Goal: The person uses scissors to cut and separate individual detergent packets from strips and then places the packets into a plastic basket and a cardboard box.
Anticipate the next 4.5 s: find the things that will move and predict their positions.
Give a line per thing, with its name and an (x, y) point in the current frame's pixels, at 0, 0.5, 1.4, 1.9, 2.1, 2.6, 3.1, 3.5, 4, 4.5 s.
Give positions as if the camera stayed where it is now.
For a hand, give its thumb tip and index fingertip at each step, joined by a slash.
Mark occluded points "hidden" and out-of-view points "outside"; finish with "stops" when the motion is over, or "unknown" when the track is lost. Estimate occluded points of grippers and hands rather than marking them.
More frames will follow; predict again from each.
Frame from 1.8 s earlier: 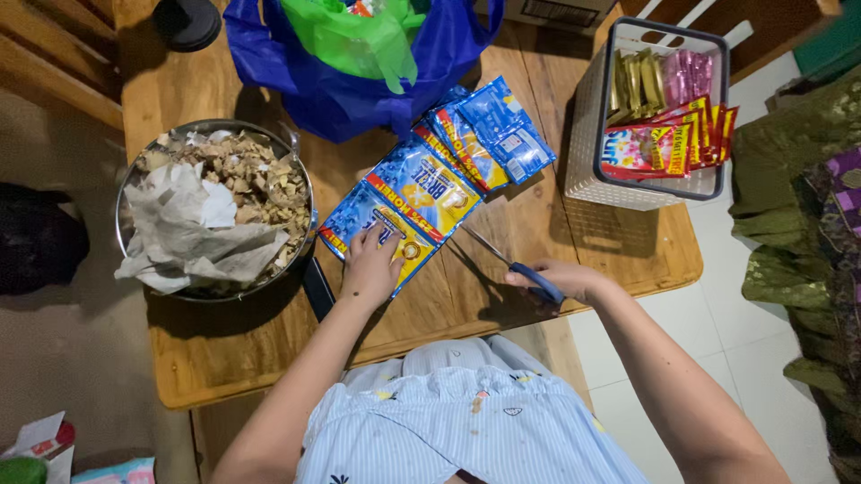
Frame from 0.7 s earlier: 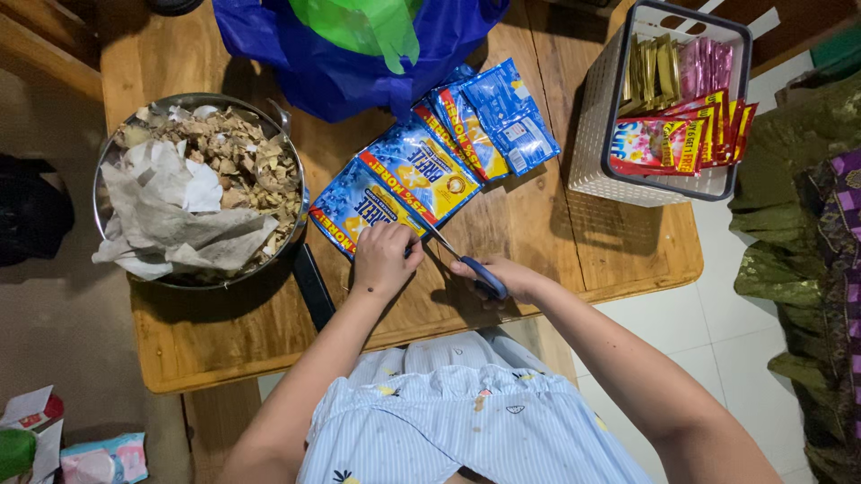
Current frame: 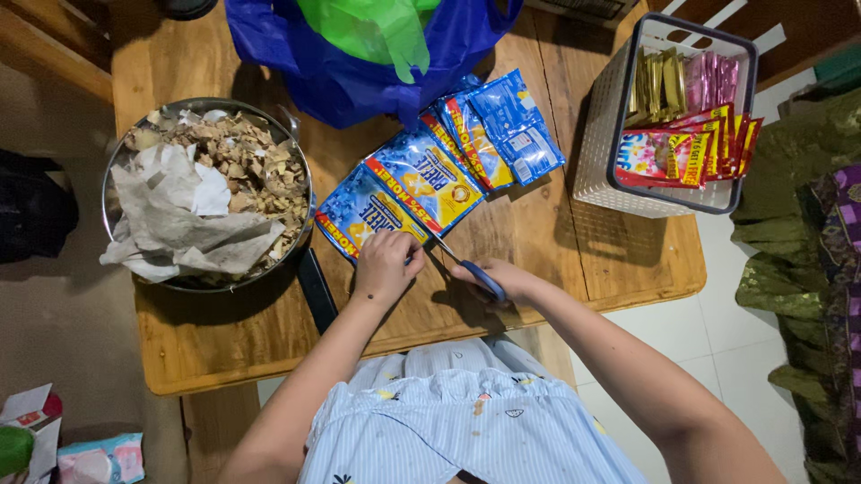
blue-handled scissors: (463, 263) (454, 257) (438, 232) (439, 228) (446, 222) (452, 206) (446, 203) (441, 202) (440, 202) (433, 194)
strip of blue Breeze detergent packets: (433, 173) (432, 172) (434, 171) (433, 167) (438, 163) (442, 157) stops
left hand: (418, 252)/(412, 252) (418, 254)/(413, 251) (420, 252)/(411, 248) (420, 249)/(412, 245) (380, 206)/(373, 189) (369, 170)/(374, 140) (366, 173)/(374, 137) (370, 178)/(353, 129) (369, 180)/(347, 134) (368, 179)/(344, 138)
right hand: (455, 269)/(481, 294) (445, 261)/(474, 287) (425, 233)/(449, 257) (425, 230)/(436, 247) (436, 226)/(451, 249) (441, 211)/(465, 235) (440, 211)/(465, 232) (434, 207)/(465, 230) (434, 208)/(463, 229) (426, 199)/(458, 222)

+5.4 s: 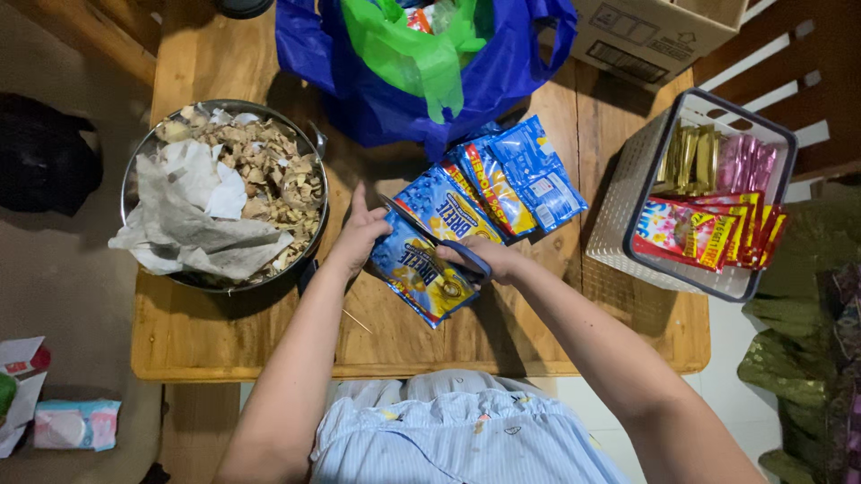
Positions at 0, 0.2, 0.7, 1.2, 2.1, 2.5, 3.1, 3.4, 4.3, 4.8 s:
blue-handled scissors: (441, 243) (450, 248) (572, 317) (571, 318) (546, 323) (494, 339) (473, 336) (465, 322) (456, 304) (453, 299)
strip of blue Breeze detergent packets: (474, 196) (488, 190) (496, 201) (506, 200) (473, 209) stops
single blue Breeze detergent packet: (424, 272) (427, 288) (546, 324) (591, 333) (562, 332) stops
left hand: (388, 227)/(359, 185) (388, 241)/(352, 198) (434, 245)/(406, 223) (467, 253)/(447, 225) (392, 292)/(371, 255) (426, 305)/(417, 289) (425, 298)/(419, 298) (424, 297)/(418, 296) stops
right hand: (436, 250)/(451, 274) (440, 267)/(448, 271) (554, 327)/(555, 308) (554, 330)/(574, 323) (537, 319)/(539, 347) (487, 340)/(499, 370) (465, 337)/(481, 367) (455, 323)/(469, 351) (443, 303)/(467, 332) (441, 299)/(465, 334)

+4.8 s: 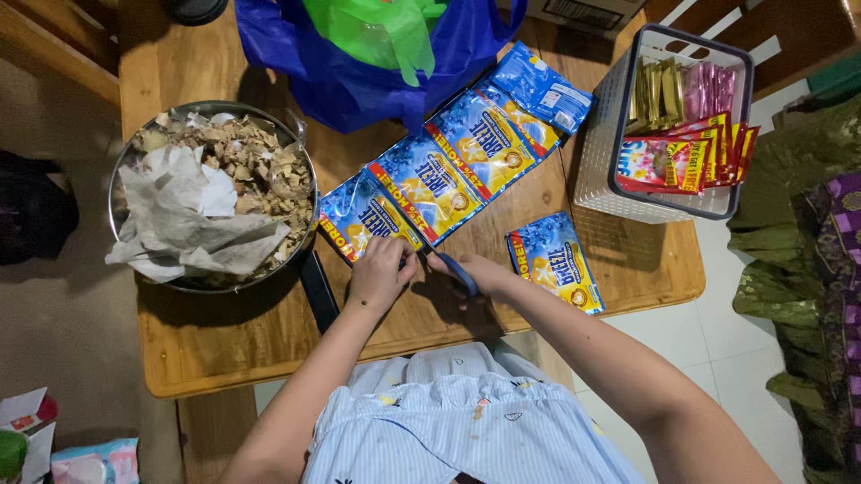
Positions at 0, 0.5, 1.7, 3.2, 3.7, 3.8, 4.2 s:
blue-handled scissors: (444, 258) (435, 246) (412, 219) (396, 205) (393, 202) (405, 206) (554, 240)
strip of blue Breeze detergent packets: (452, 164) (453, 164) (451, 158) (456, 154) (480, 140) stops
single blue Breeze detergent packet: hidden hidden hidden (356, 217) (362, 224) (375, 224) (524, 241)
left hand: (412, 259)/(407, 256) (412, 259)/(406, 254) (410, 259)/(405, 253) (406, 257)/(400, 253) (409, 264)/(404, 258) (420, 270)/(414, 265) (484, 283)/(485, 265)
right hand: (431, 260)/(460, 291) (424, 246)/(449, 273) (399, 219)/(425, 251) (382, 204)/(408, 234) (385, 216)/(397, 228) (402, 229)/(407, 229) (548, 253)/(546, 238)

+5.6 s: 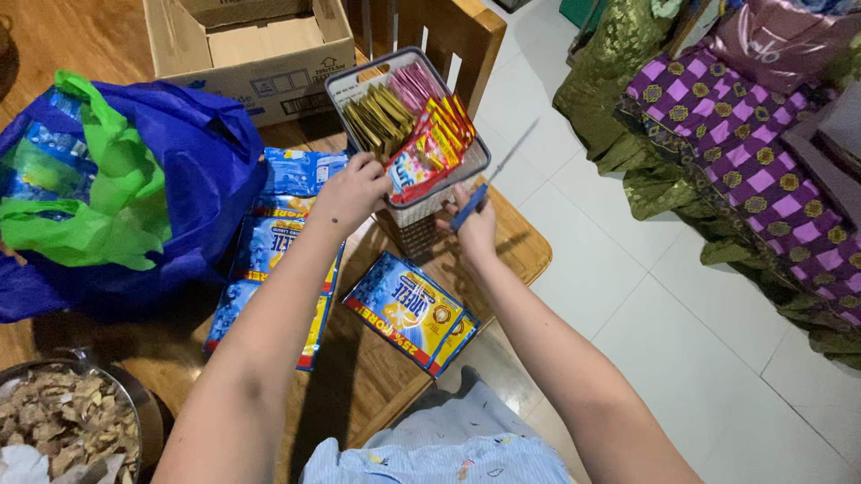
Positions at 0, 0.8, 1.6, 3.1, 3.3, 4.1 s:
blue-handled scissors: (482, 191) (547, 299) (462, 292) (541, 177) (553, 174) (478, 426)
strip of blue Breeze detergent packets: (278, 246) (278, 246) (287, 273) (433, 281) (434, 279) (441, 283)
single blue Breeze detergent packet: (451, 343) (496, 333) (519, 303) stops
single blue Breeze detergent packet: (406, 309) (459, 305) (471, 257) hidden hidden hidden
white plastic basket of sachets: (408, 138) (402, 223) stops
left hand: (381, 205)/(383, 189) (434, 330)/(435, 291) (324, 294)/(314, 290) (333, 363)/(308, 345) (343, 371)/(326, 346) (393, 394)/(389, 371)
right hand: (459, 188)/(462, 192) (526, 309)/(533, 313) (446, 311)/(468, 309) (518, 204)/(531, 201) (529, 198)/(546, 198) (472, 432)/(485, 454)

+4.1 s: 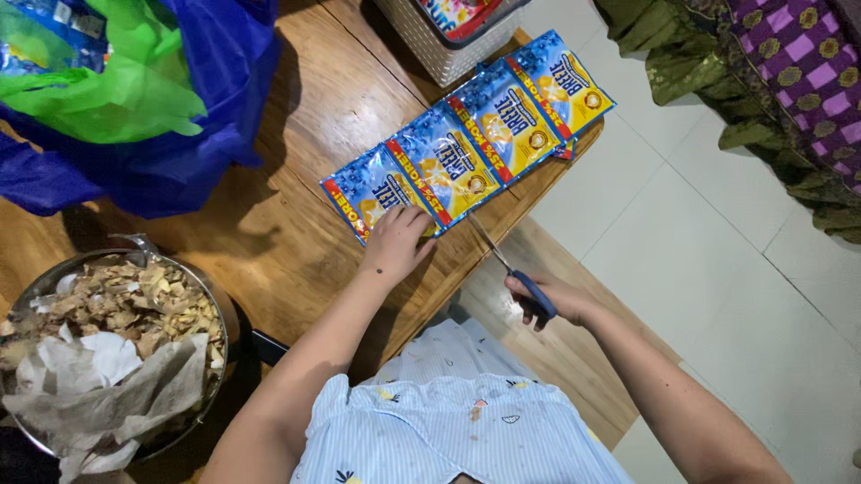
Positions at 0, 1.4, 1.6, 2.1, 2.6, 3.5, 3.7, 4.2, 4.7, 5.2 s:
blue-handled scissors: (514, 274) (465, 265) (463, 256) (454, 247) (445, 233) (437, 213) (428, 203) (420, 196) (413, 191) (406, 179)
left hand: (432, 243)/(428, 220) (427, 239)/(421, 236) (426, 241)/(420, 235) (424, 241)/(418, 235) (423, 241)/(416, 233) (419, 246)/(412, 238) (418, 245)/(412, 238) (417, 244)/(409, 238) stops
right hand: (509, 278)/(518, 300) (458, 263)/(471, 291) (456, 253)/(468, 283) (447, 245)/(464, 275) (439, 231)/(453, 262) (428, 213)/(447, 242) (418, 201)/(438, 233) (412, 195)/(431, 226) (403, 192)/(424, 221) (396, 181)/(418, 211)

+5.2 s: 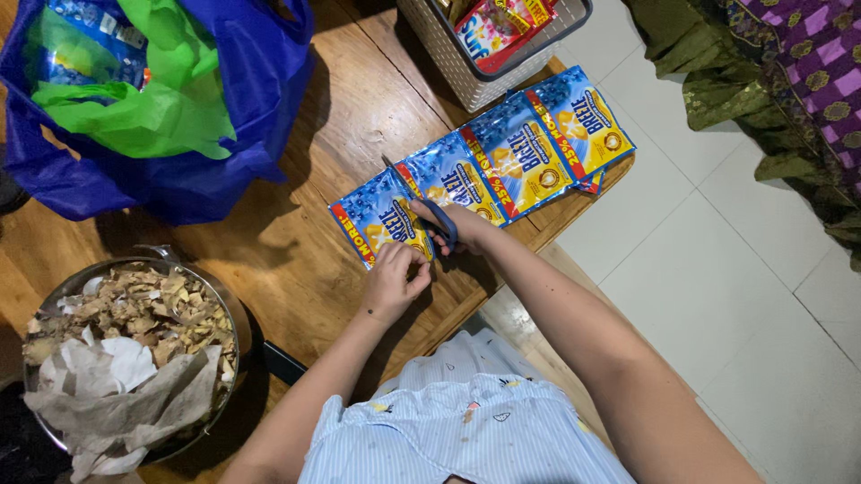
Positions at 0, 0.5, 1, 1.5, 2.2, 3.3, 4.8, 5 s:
blue-handled scissors: (424, 203) (478, 255) (557, 279) (535, 263) (519, 251) (499, 242) (484, 223) (479, 211)
strip of blue Breeze detergent packets: (495, 165) (516, 158) (512, 154) (507, 153) (508, 155) (500, 158) stops
single blue Breeze detergent packet: (381, 219) (341, 212) stops
left hand: (426, 268)/(419, 262) (398, 251)/(390, 245) (480, 241)/(478, 218) (483, 229)/(483, 219) (476, 227)/(473, 222) (470, 234)/(465, 228) (467, 245)/(459, 239) (467, 249)/(461, 243)
right hand: (413, 204)/(433, 235) (459, 248)/(475, 271) (548, 282)/(557, 306) (525, 261)/(539, 291) (509, 248)/(524, 279) (490, 239)/(505, 272) (472, 221)/(489, 250) (470, 211)/(485, 244)

